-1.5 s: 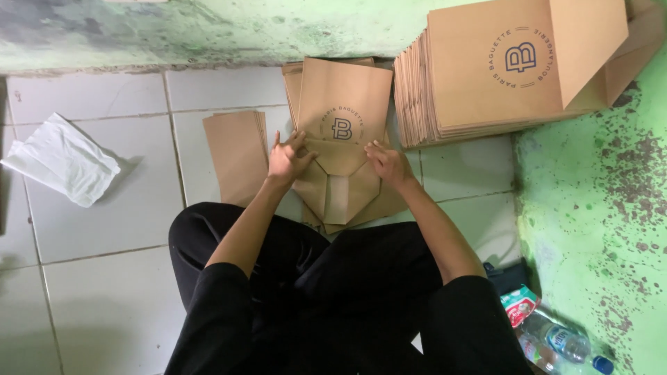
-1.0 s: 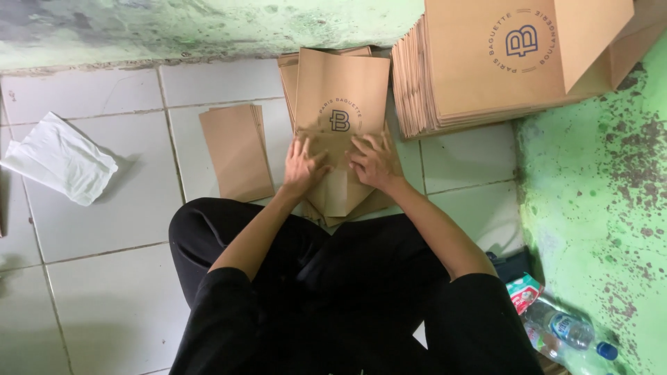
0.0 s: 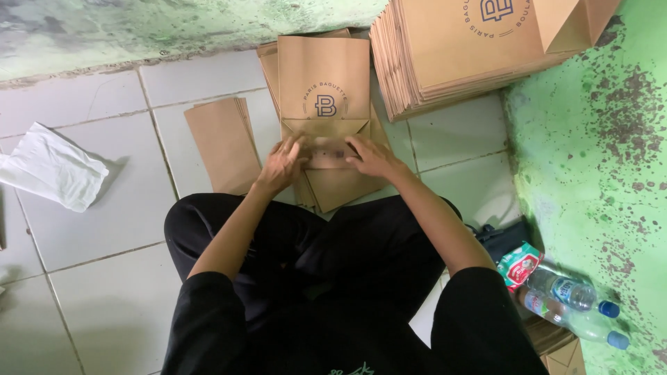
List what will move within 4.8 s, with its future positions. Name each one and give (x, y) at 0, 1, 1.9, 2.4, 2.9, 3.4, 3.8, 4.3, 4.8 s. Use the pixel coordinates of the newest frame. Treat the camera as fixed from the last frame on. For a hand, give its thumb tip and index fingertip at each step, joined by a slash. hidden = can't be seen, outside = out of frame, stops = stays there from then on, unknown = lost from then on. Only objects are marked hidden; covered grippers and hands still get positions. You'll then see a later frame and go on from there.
brown paper bag with logo: (325, 106) (323, 104) (322, 105) (324, 125) (343, 137) (337, 190) (331, 134) (323, 160) (306, 182)
left hand: (312, 157)/(305, 146) (322, 164)/(324, 143) (305, 150)/(298, 140) (314, 161)/(263, 132) (310, 171)/(287, 173) (327, 206)/(281, 133) (314, 168)/(299, 137) (245, 163)/(230, 128) (246, 142)/(228, 126)
right hand: (347, 161)/(346, 143) (320, 168)/(334, 140) (335, 148)/(348, 133) (337, 163)/(352, 119) (363, 181)/(379, 181) (340, 215)/(386, 128) (351, 171)/(385, 109) (386, 156)/(401, 104) (360, 134)/(369, 115)

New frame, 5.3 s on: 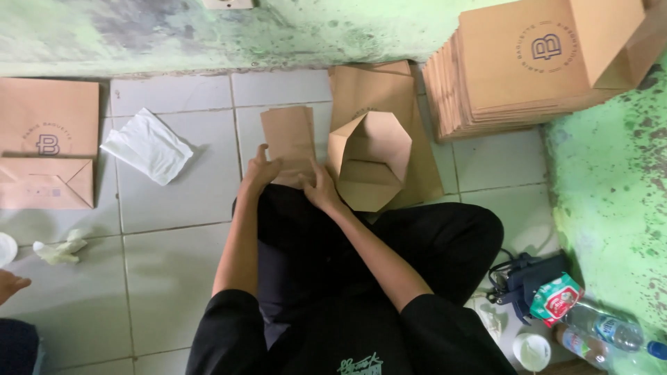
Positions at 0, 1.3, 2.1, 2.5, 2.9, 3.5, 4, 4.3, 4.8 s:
brown paper bag with logo: (370, 160) (370, 160) (377, 158) (379, 157) (380, 153) (381, 131) (380, 126) stops
brown cardboard insert: (288, 146) (342, 145) (385, 158) (376, 160) (373, 159) (371, 159) hidden hidden hidden
left hand: (281, 160)/(268, 146) (302, 157)/(297, 153) (370, 169)/(365, 165) (370, 185)/(361, 171) (358, 162)/(368, 146) (345, 137)/(347, 140) (355, 169)/(352, 159) (365, 191)/(364, 156) (366, 190)/(371, 158)
right hand: (299, 178)/(310, 155) (337, 167)/(345, 173) (414, 135)/(419, 141) (408, 139)/(415, 143) (398, 162)/(396, 147) (401, 159)/(404, 118) (384, 168)/(393, 159) (378, 192)/(381, 156) (372, 189)/(377, 153)

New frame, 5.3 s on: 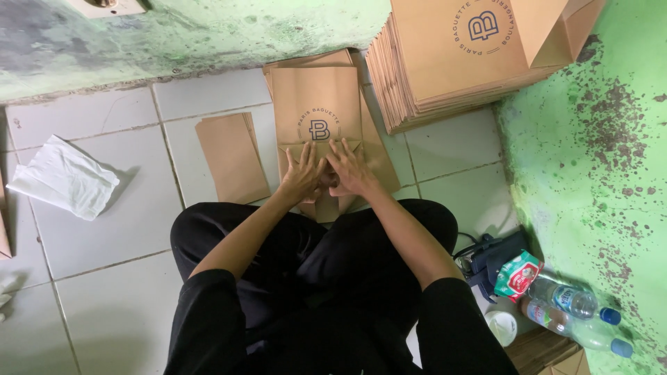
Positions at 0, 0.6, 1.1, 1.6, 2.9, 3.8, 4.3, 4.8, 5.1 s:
brown paper bag with logo: (319, 133) (318, 136) (318, 131) (320, 129) (314, 134) outside (480, 34) (480, 28) (492, 26)
left hand: (316, 194)/(321, 163) (295, 201)/(314, 180) (307, 195)/(303, 189) (306, 181)/(313, 168) (321, 168)/(277, 144) (504, 145)/(520, 108) (499, 128)/(504, 90) (450, 97)/(459, 76) (456, 96)/(464, 75)
right hand: (333, 191)/(328, 159) (350, 203)/(333, 175) (346, 191)/(345, 184) (342, 170)/(344, 155) (378, 150)/(393, 131) outside (546, 58)/(564, 46) (538, 48)/(536, 31) (534, 39)/(532, 11)

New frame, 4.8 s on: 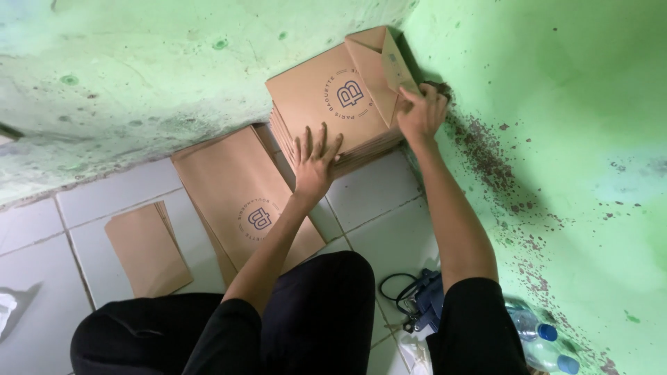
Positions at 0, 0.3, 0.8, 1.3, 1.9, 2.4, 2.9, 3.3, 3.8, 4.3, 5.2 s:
brown paper bag with logo: (344, 96) (348, 95) (340, 103) (342, 117) stops
brown paper bag with logo: (248, 203) (248, 203) (248, 203) (248, 203) (253, 207) (247, 215) (246, 190) (190, 212) (96, 288) (110, 278) (140, 231)
left hand: (340, 155)/(343, 136) (343, 154)/(346, 134) (335, 160)/(340, 142) (269, 225)/(268, 205) (248, 267)/(233, 253) (236, 277)/(234, 265) (153, 281)/(152, 274) (140, 311)/(92, 266) (149, 373)/(71, 310) (128, 368)/(110, 324) (118, 345)/(126, 344)
right hand: (407, 100)/(401, 88) (392, 97)/(386, 75) (363, 106)/(365, 84) (330, 116)/(324, 96) (285, 222)/(295, 202) (279, 220)/(294, 203) (278, 192)/(294, 179) (204, 250)/(244, 209) (120, 372)/(100, 313) (142, 355)/(122, 317) (177, 304)/(143, 295)

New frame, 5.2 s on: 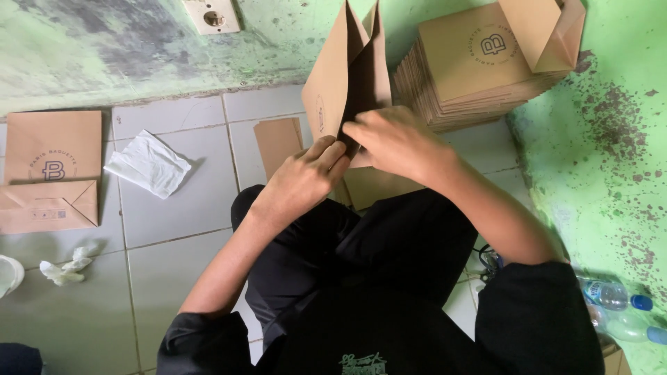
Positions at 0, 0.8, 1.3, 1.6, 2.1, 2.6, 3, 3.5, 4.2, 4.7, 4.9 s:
brown paper bag with logo: (349, 92) (334, 113) (324, 117) (324, 126) (326, 120) (337, 115) (353, 118) (349, 118) (331, 119) (304, 123) (302, 135)
left hand: (335, 160)/(337, 163) (304, 163)/(300, 149) (319, 190)/(302, 186) (303, 178)/(288, 181) (309, 158)/(314, 127) (324, 178)/(319, 160) (320, 168)/(316, 157) (320, 176)/(308, 170) (334, 193)/(322, 193) (316, 194)/(310, 199) (347, 213)/(335, 210)
right hand: (365, 151)/(345, 137) (338, 156)/(348, 148) (357, 176)/(354, 171) (366, 171)/(382, 164) (364, 154)/(344, 123) (358, 179)/(364, 156) (360, 173)/(361, 156) (360, 176)/(358, 167) (330, 196)/(336, 192) (361, 171)/(356, 174) (373, 164)/(362, 164)

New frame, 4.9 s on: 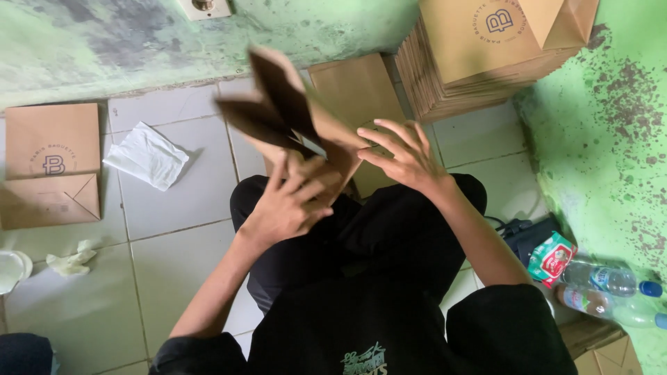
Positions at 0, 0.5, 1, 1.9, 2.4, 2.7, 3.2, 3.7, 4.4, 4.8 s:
brown paper bag with logo: (294, 123) (282, 126) (291, 129) (276, 132) (304, 122) (366, 106) (372, 139) (365, 141) (359, 142) (347, 142)
left hand: (342, 203)/(330, 200) (279, 179)/(282, 178) (290, 182)/(288, 190) (280, 187)/(283, 187) (336, 197)/(307, 203) (332, 164)/(329, 178) (356, 133)/(345, 122) (362, 184)/(356, 180) (339, 173)/(342, 180) (322, 170)/(336, 176)
right hand: (370, 151)/(358, 151) (369, 131)/(358, 134) (303, 192)/(300, 189) (332, 186)/(328, 184) (349, 173)/(346, 181) (336, 192)/(348, 198) (378, 182)/(374, 176) (373, 185)/(372, 178) (383, 178)/(383, 180) (379, 188)/(424, 190)

